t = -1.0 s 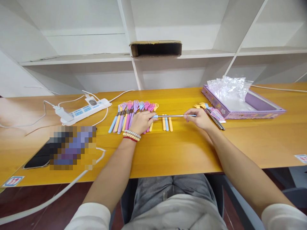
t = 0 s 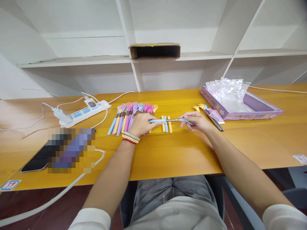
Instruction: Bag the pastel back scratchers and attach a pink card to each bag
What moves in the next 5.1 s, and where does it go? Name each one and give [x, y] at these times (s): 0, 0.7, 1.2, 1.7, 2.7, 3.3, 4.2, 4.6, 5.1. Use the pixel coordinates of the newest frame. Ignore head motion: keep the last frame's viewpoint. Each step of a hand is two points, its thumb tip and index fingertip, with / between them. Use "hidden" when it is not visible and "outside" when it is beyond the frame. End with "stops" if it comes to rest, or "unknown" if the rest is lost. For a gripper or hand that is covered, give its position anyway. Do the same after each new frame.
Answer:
blue back scratcher: [171, 120] [174, 125] [176, 125] [176, 124] [137, 112] [137, 114] [138, 116] stops
left hand: [162, 123]/[157, 123] [163, 129]/[163, 127] [166, 129]/[165, 127] [166, 128]/[167, 127] [139, 116]/[135, 116] [139, 117]/[136, 118] [155, 117]/[154, 116] [160, 121]/[160, 119] [162, 124]/[162, 121]
right hand: [183, 118]/[179, 120] [181, 127]/[176, 124] [181, 127]/[178, 126] [184, 121]/[179, 122] [186, 112]/[182, 112] [182, 116]/[180, 115] [184, 117]/[183, 119] [188, 117]/[189, 116] [193, 116]/[197, 114]

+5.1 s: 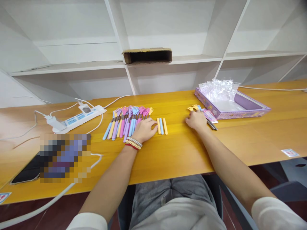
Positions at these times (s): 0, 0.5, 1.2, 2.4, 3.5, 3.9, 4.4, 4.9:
yellow-claw metal back scratcher: [191, 111] [191, 112] [187, 122] [183, 116] [184, 116] [183, 116] [183, 116] [180, 119]
yellow handle sleeve: [159, 126] [158, 126] [152, 122] [154, 111] [156, 122] [155, 121] [155, 122] [153, 126]
left hand: [157, 126]/[158, 124] [155, 129]/[161, 128] [156, 128]/[155, 127] [153, 120]/[153, 112] [160, 123]/[162, 118] [161, 123]/[160, 122] [161, 123]/[161, 120] [159, 126]/[160, 122]
right hand: [188, 117]/[191, 115] [188, 118]/[191, 115] [186, 120]/[189, 117] [181, 115]/[184, 111] [185, 110]/[181, 114] [186, 111]/[182, 114] [184, 113]/[180, 115] [181, 117]/[178, 121]

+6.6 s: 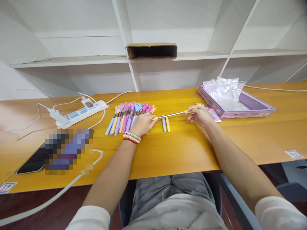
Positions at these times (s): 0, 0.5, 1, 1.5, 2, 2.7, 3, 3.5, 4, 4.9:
yellow-claw metal back scratcher: [177, 114] [173, 115] [176, 116] [175, 120] [176, 120] [176, 120] [176, 120] [162, 102] [138, 110] [139, 113]
yellow handle sleeve: [153, 119] [150, 116] [153, 119] [160, 122] [163, 122] [164, 122] [164, 122] [154, 111] hidden hidden
left hand: [156, 120]/[157, 120] [155, 118]/[150, 113] [158, 120]/[153, 119] [164, 123]/[159, 123] [167, 123]/[161, 125] [168, 123]/[162, 125] [167, 123]/[162, 126] [155, 116]/[153, 116] [138, 116]/[134, 118] [154, 118]/[154, 115]
right hand: [188, 111]/[189, 110] [187, 114]/[189, 113] [187, 115]/[189, 114] [179, 120]/[183, 119] [177, 121]/[180, 120] [176, 120]/[180, 121] [177, 119]/[179, 119] [191, 103]/[183, 105] [188, 104]/[182, 108] [181, 117]/[181, 118]

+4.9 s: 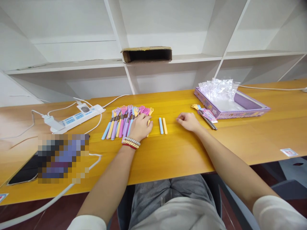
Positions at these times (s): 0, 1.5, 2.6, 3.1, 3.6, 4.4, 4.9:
yellow-claw metal back scratcher: [202, 115] [193, 107] [171, 119] [169, 121] [170, 119] [190, 110] [189, 112]
yellow handle sleeve: [165, 126] [165, 126] [165, 126] [169, 125] [163, 123] [159, 121] [159, 120]
left hand: [151, 122]/[152, 118] [155, 126]/[156, 123] [166, 134]/[165, 126] [166, 134]/[165, 126] [165, 124]/[166, 127] [159, 124]/[160, 120] [158, 123]/[159, 120]
right hand: [178, 120]/[178, 120] [192, 106]/[190, 110] [167, 125]/[174, 126] [170, 130]/[172, 128] [166, 134]/[173, 129] [194, 102]/[185, 110] [189, 107]/[181, 112]

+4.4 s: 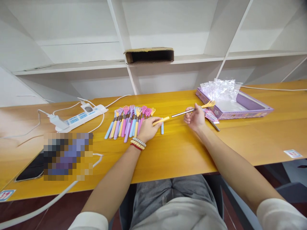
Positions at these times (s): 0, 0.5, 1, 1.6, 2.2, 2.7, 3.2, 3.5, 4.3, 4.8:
yellow-claw metal back scratcher: [192, 111] [191, 112] [189, 113] [186, 116] [184, 113] [177, 121] [175, 123] stops
yellow handle sleeve: [161, 121] [161, 120] [161, 120] [160, 125] [158, 123] [153, 123] [152, 125] [153, 125] [157, 127] [160, 126]
left hand: [161, 123]/[162, 120] [160, 123]/[161, 120] [159, 123]/[162, 119] [163, 125]/[163, 125] [163, 123]/[159, 128] [157, 123]/[154, 123] [157, 124]/[154, 126] [157, 124]/[152, 130] [162, 127]/[156, 130] [163, 127]/[157, 129]
right hand: [196, 102]/[187, 111] [191, 107]/[183, 112] [189, 109]/[181, 114] [185, 115]/[179, 117] [189, 107]/[181, 107] [185, 115]/[184, 115] [182, 122]/[184, 122] [181, 122]/[184, 122] [175, 124]/[179, 125] [175, 124]/[180, 124]

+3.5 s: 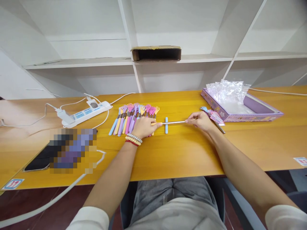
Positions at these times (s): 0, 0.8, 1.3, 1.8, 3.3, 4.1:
yellow-claw metal back scratcher: [179, 122] [177, 125] [178, 123] [179, 124] [182, 122] [134, 112]
yellow handle sleeve: [157, 124] [161, 126] [164, 125] [166, 126] [168, 125] hidden
left hand: [161, 123]/[155, 128] [166, 126]/[159, 129] [167, 126]/[161, 128] [169, 127]/[162, 128] [171, 125]/[165, 127] [133, 117]/[130, 119]
right hand: [186, 122]/[188, 122] [179, 124]/[183, 125] [180, 124]/[184, 124] [180, 123]/[184, 124] [182, 117]/[185, 120] [186, 111]/[182, 114]

